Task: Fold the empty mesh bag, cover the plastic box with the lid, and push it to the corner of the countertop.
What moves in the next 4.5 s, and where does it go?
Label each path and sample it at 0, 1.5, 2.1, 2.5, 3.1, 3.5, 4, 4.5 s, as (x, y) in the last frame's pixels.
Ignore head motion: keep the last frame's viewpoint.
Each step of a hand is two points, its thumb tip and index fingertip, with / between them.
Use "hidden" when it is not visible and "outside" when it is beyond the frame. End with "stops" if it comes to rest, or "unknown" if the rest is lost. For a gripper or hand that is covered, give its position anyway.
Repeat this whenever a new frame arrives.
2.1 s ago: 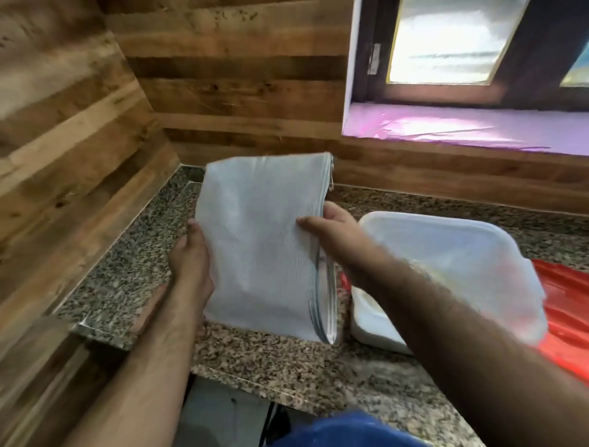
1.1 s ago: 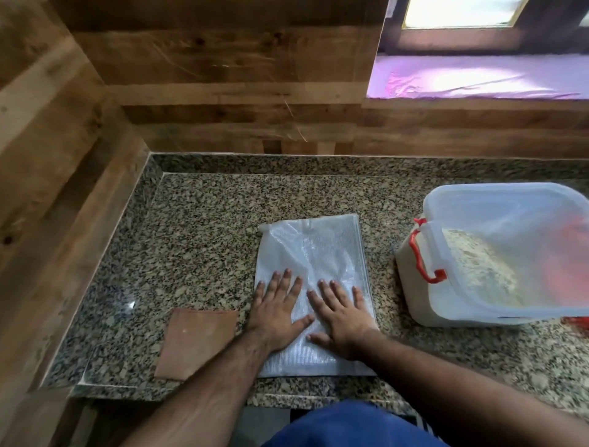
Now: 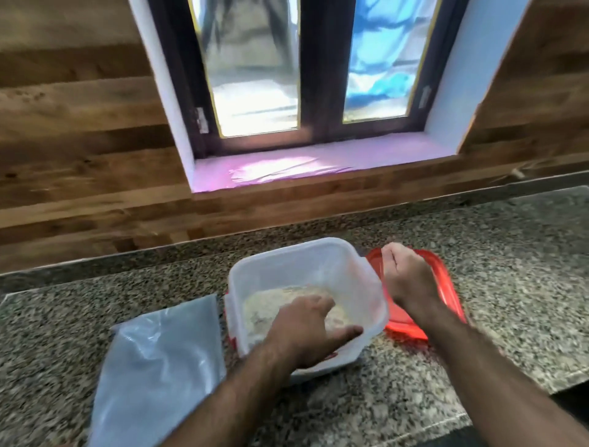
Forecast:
translucent plastic box: (304, 304) (304, 304) (304, 304) (304, 304) (304, 304) (346, 363) (333, 315) (308, 254)
red plastic lid: (416, 295) (303, 277) (305, 288) (315, 294) (335, 292) (336, 293) (327, 253) (303, 202)
left hand: (359, 322)/(331, 306) (249, 261)/(226, 263) (259, 280)/(233, 293) (270, 288)/(245, 301) (296, 285)/(266, 311) (311, 296)/(254, 280) (306, 260)/(270, 250) (286, 205)/(261, 200)
right hand: (388, 250)/(387, 263) (343, 221)/(344, 243) (328, 240)/(338, 255) (334, 248)/(344, 261) (350, 256)/(388, 259) (350, 270)/(381, 246) (347, 241)/(359, 245) (323, 192)/(331, 195)

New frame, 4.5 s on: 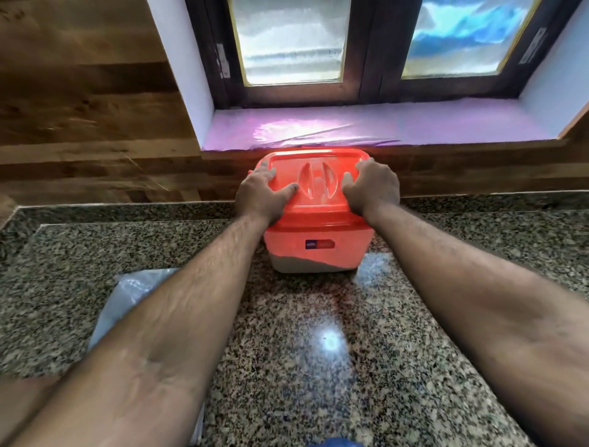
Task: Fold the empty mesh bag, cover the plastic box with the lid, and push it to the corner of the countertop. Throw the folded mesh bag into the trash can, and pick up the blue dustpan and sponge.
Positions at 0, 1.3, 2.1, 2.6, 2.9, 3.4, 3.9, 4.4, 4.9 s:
white mesh bag: (124, 300) (119, 356) (124, 372) (139, 377) (106, 359) (94, 358) outside outside hidden
translucent plastic box: (318, 242) (300, 239) stops
red plastic lid: (317, 182) (258, 200) (258, 200) (258, 200) (258, 200) (258, 200) (258, 200) hidden hidden
left hand: (297, 182)/(271, 170) (102, 353)/(104, 346) (95, 347)/(104, 348) (169, 351)/(169, 334) (138, 330)/(141, 320) (97, 348)/(98, 333) outside outside unknown
right hand: (348, 172)/(359, 176) (204, 335)/(204, 328) (234, 319)/(219, 321) (216, 326)/(210, 316) (210, 300)/(227, 280) (174, 334)/(167, 302) (135, 438)/(119, 434) outside outside

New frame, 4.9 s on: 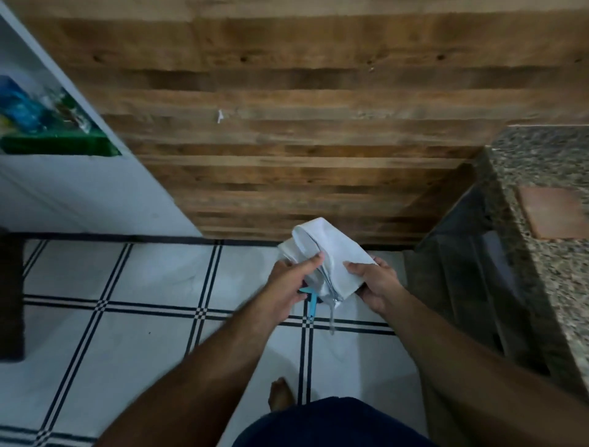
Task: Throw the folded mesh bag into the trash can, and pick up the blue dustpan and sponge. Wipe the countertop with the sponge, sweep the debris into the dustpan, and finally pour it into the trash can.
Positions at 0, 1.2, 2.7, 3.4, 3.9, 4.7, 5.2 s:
white mesh bag: (326, 258) (278, 285) (323, 273) (316, 240) hidden hidden hidden
blue dustpan: (311, 295) (316, 269) (358, 253) (434, 173) outside outside outside
orange-brown sponge cloth: (555, 212) (555, 212) (555, 212) (555, 212) (555, 212) outside outside
left hand: (323, 256)/(317, 260) (267, 285)/(266, 281) (313, 272)/(317, 273) (361, 198)/(364, 201) (469, 216)/(472, 216) outside outside
right hand: (342, 268)/(356, 260) (304, 297)/(306, 302) (353, 273)/(347, 284) (421, 203)/(405, 215) outside outside outside

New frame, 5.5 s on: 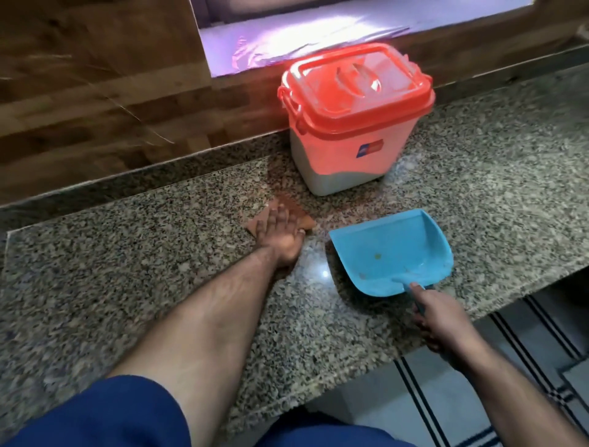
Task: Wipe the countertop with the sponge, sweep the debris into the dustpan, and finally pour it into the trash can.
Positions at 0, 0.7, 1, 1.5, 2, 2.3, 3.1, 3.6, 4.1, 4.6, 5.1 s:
blue dustpan: (393, 253) (478, 380) (482, 424) outside (432, 412) (417, 394) (427, 392) (466, 386) (513, 365) (495, 333) (506, 333)
orange-brown sponge cloth: (281, 218) (350, 338) (307, 358) (237, 390) (151, 383) (212, 366) (350, 343) (455, 335) (456, 330) (514, 231) (552, 261)
left hand: (300, 230)/(290, 211) (354, 317)/(344, 307) (323, 342)/(309, 326) (238, 384)/(252, 377) (133, 396)/(140, 373) (240, 360)/(212, 346) (338, 352)/(348, 329) (442, 343)/(447, 332) (471, 345)/(470, 325) (513, 250)/(530, 239) (532, 257)/(531, 250)
right hand: (411, 282)/(417, 307) (509, 412)/(528, 445) outside outside (449, 436)/outside (430, 417)/outside (445, 416)/(461, 445) (481, 412)/(491, 436) (523, 386)/(533, 409) (503, 348)/(505, 371) (521, 343)/(540, 365)

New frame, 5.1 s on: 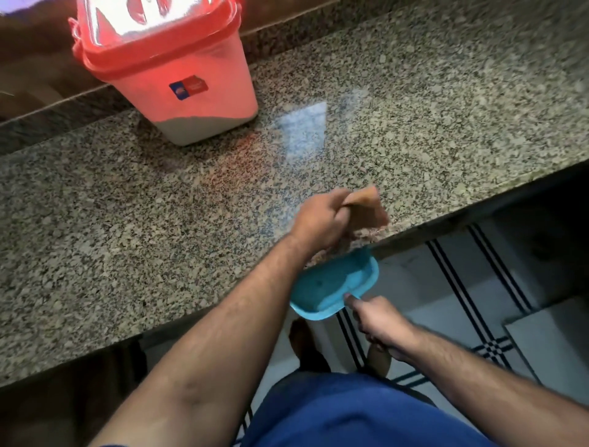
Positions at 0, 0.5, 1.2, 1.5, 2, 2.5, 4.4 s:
blue dustpan: (333, 283) (377, 297) (367, 311) (370, 317) (287, 395) outside hidden
orange-brown sponge cloth: (364, 208) (362, 233) (281, 239) (281, 252) (266, 356) outside outside
left hand: (348, 204)/(357, 197) (347, 246)/(355, 233) (256, 244)/(266, 251) (296, 258)/(303, 256) (240, 379)/(255, 362) outside outside
right hand: (346, 293)/(354, 313) (371, 296)/(389, 317) (367, 300)/(380, 317) (365, 303)/(378, 320) (312, 352)/(324, 369) outside unknown

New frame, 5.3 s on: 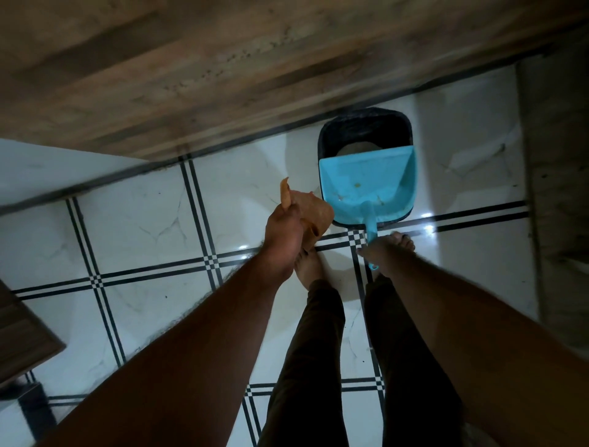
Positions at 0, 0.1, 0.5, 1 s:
blue dustpan: (367, 186) (379, 188) stops
orange-brown sponge cloth: (309, 212) (312, 212) (426, 214) hidden
left hand: (292, 204)/(293, 205) (294, 203)/(297, 204) (421, 200)/(430, 185) unknown
right hand: (356, 246)/(387, 241) (353, 256)/(394, 242) (525, 179)/(432, 209) unknown

